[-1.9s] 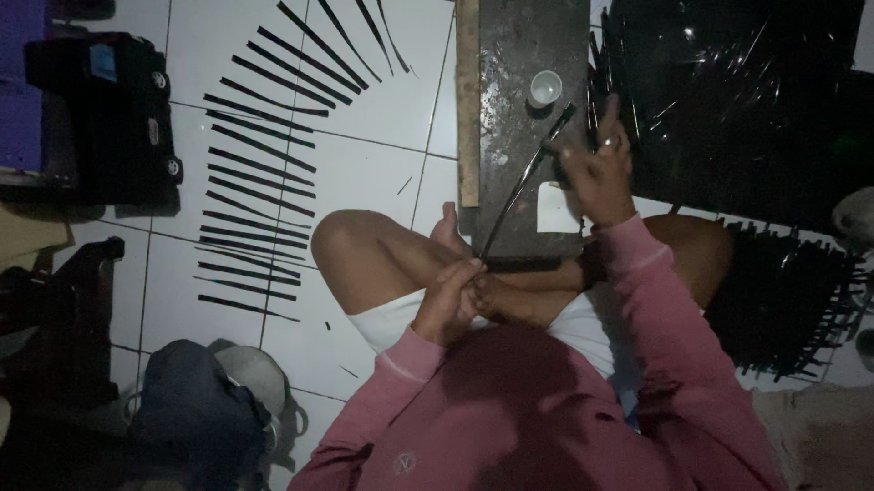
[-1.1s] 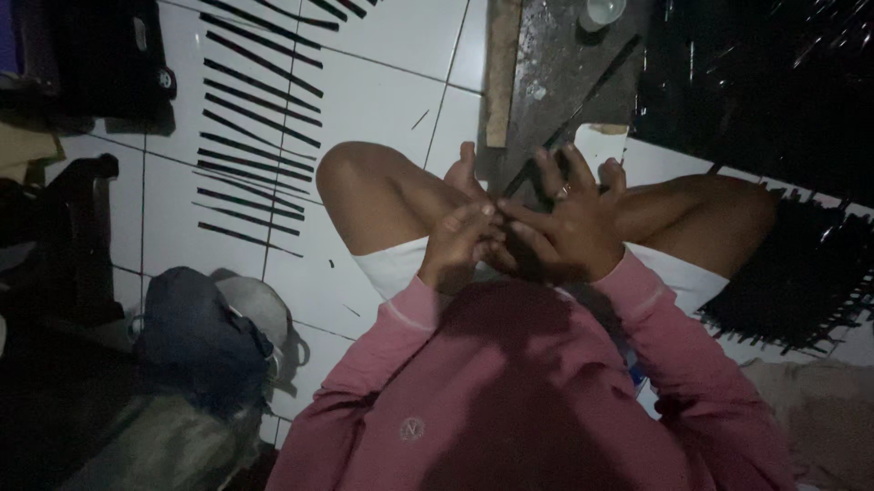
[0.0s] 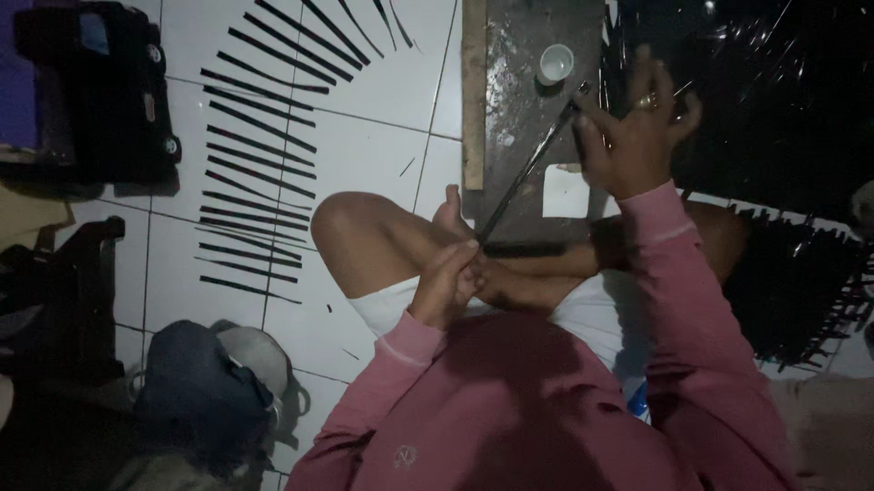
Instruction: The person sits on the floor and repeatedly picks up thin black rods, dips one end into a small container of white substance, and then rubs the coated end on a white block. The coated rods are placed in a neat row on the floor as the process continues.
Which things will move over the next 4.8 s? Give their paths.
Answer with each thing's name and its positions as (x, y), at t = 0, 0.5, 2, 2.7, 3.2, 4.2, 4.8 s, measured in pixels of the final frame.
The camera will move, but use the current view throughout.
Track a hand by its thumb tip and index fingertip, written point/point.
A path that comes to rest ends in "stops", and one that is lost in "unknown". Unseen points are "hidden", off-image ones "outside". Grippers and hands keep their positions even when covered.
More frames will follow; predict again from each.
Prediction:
thin black strip: (531, 164) (536, 161) outside outside outside stops
left hand: (472, 244)/(472, 254) (470, 246)/(472, 257) (348, 11)/outside (438, 40)/(433, 59) (423, 126)/(424, 134) (460, 153)/(448, 149) (431, 126)/(440, 142)
right hand: (586, 125)/(578, 104) (604, 116)/(598, 92) (594, 202)/(589, 182) (635, 198)/(640, 179) (611, 155)/(641, 105) (604, 175)/(639, 119) (607, 159)/(648, 120)

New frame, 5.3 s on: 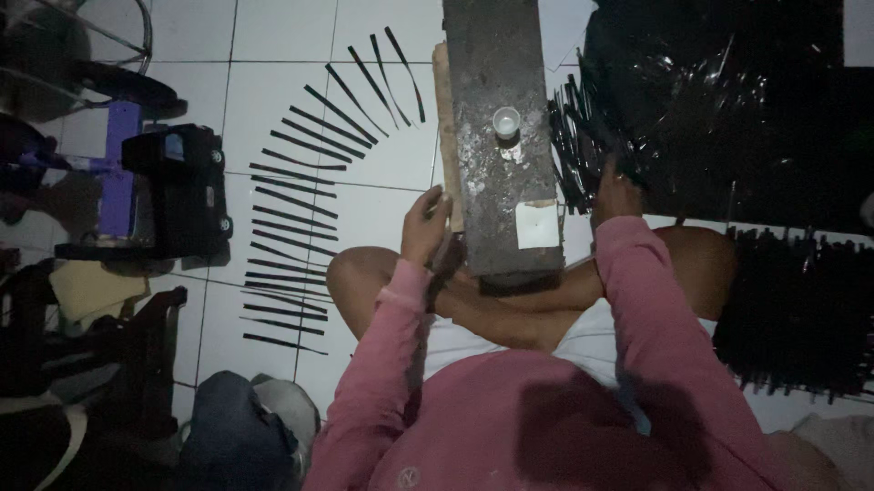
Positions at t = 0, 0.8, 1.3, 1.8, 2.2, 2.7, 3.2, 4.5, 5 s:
thin black strip: hidden hidden (531, 229) (501, 209) (503, 219) (502, 214) (505, 202) (503, 208) (512, 203)
left hand: (449, 199)/(440, 188) (411, 170)/(418, 188) (539, 264)/(546, 256) (496, 286)/(505, 291) (495, 283)/(507, 289) (498, 281)/(507, 286) (493, 281)/(500, 285) (491, 288)/(504, 291) (497, 290)/(506, 290)
right hand: (606, 203)/(617, 152) (664, 196)/(722, 152) (586, 180)/(625, 117) (540, 151)/(562, 97) (539, 145)/(538, 125) (533, 139)/(543, 123) (588, 94)/(574, 86) (513, 287)/(502, 274) (518, 273)/(509, 259)

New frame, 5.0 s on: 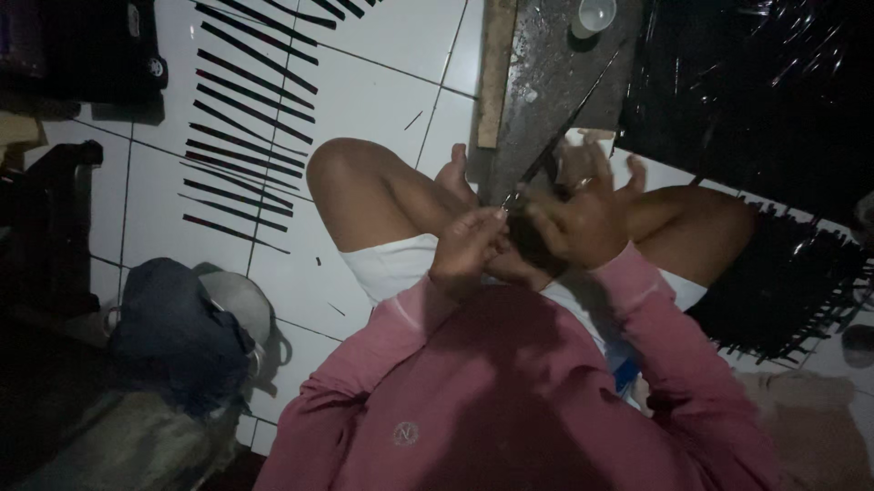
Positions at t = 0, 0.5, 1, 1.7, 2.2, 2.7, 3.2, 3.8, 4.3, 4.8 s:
thin black strip: (567, 123) (560, 130) outside outside outside stops
left hand: (499, 217)/(506, 218) (485, 222)/(494, 217) (335, 34)/(360, 34) outside (454, 34)/(466, 33) (440, 74)/(450, 71) (437, 103)/(445, 97) (467, 116)/(476, 111) (485, 132)/(490, 119) (692, 202)/(725, 130)
right hand: (532, 204)/(525, 186) (541, 208)/(533, 192) (656, 184)/(643, 170) (662, 199)/(658, 183) (644, 137)/(671, 84) (627, 141)/(665, 88) (625, 141)/(671, 87) (619, 138)/(654, 86) (698, 130)/(771, 97) (774, 205)/outside

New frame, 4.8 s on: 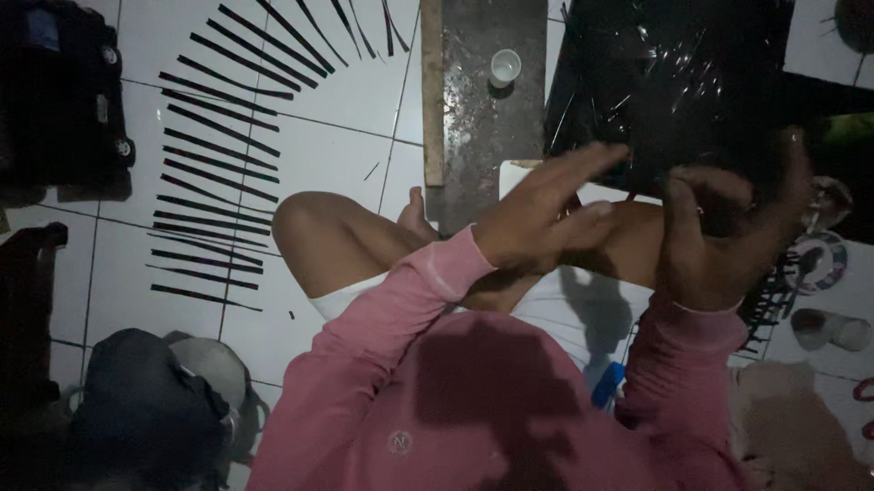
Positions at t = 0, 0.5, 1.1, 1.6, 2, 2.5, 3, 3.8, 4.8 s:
thin black strip: hidden (581, 233) (521, 175) (501, 172) (497, 167) (489, 186) (493, 183) (498, 165) (506, 160)
left hand: (606, 211)/(618, 150) (579, 201)/(591, 189) (527, 178)/(529, 169) (461, 233)/(462, 220) (451, 255)/(456, 248) (449, 246)/(458, 260) stops
right hand: (673, 206)/(769, 162) (662, 174)/(752, 115) (598, 161)/(667, 112) (542, 113)/(582, 61) (538, 95)/(554, 50) (518, 102)/(523, 89) (515, 107)/(525, 86) (559, 93)/(538, 89) (473, 251)/(461, 228)

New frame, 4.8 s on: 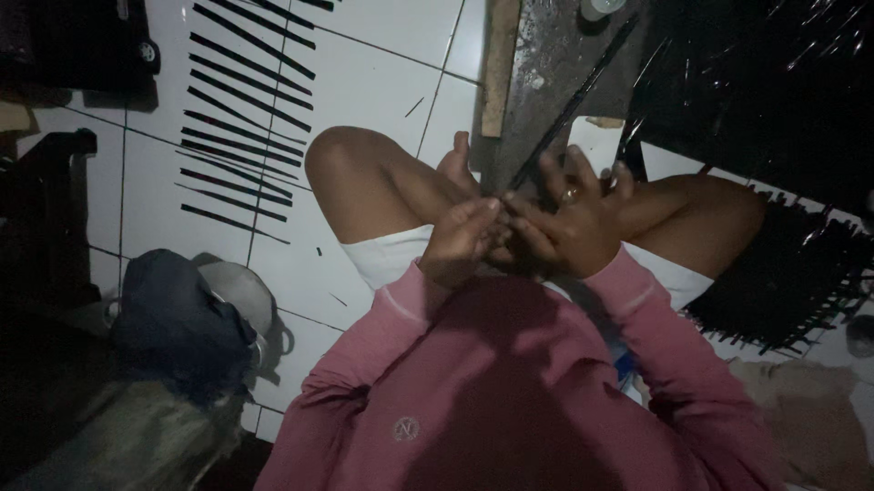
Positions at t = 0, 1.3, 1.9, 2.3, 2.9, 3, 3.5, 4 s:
thin black strip: (574, 106) (565, 115) outside outside outside stops
left hand: (492, 205)/(503, 214) (492, 206)/(499, 216) (390, 20)/(403, 9) outside outside/(483, 1) outside (450, 66)/(443, 56) (468, 99)/(473, 125)
right hand: (521, 211)/(511, 184) (645, 53)/(640, 33) (710, 120)/(715, 92) (721, 180)/(730, 163) (631, 187)/(680, 126) (636, 183)/(657, 124) (622, 143)/(687, 95) (711, 182)/(809, 151)

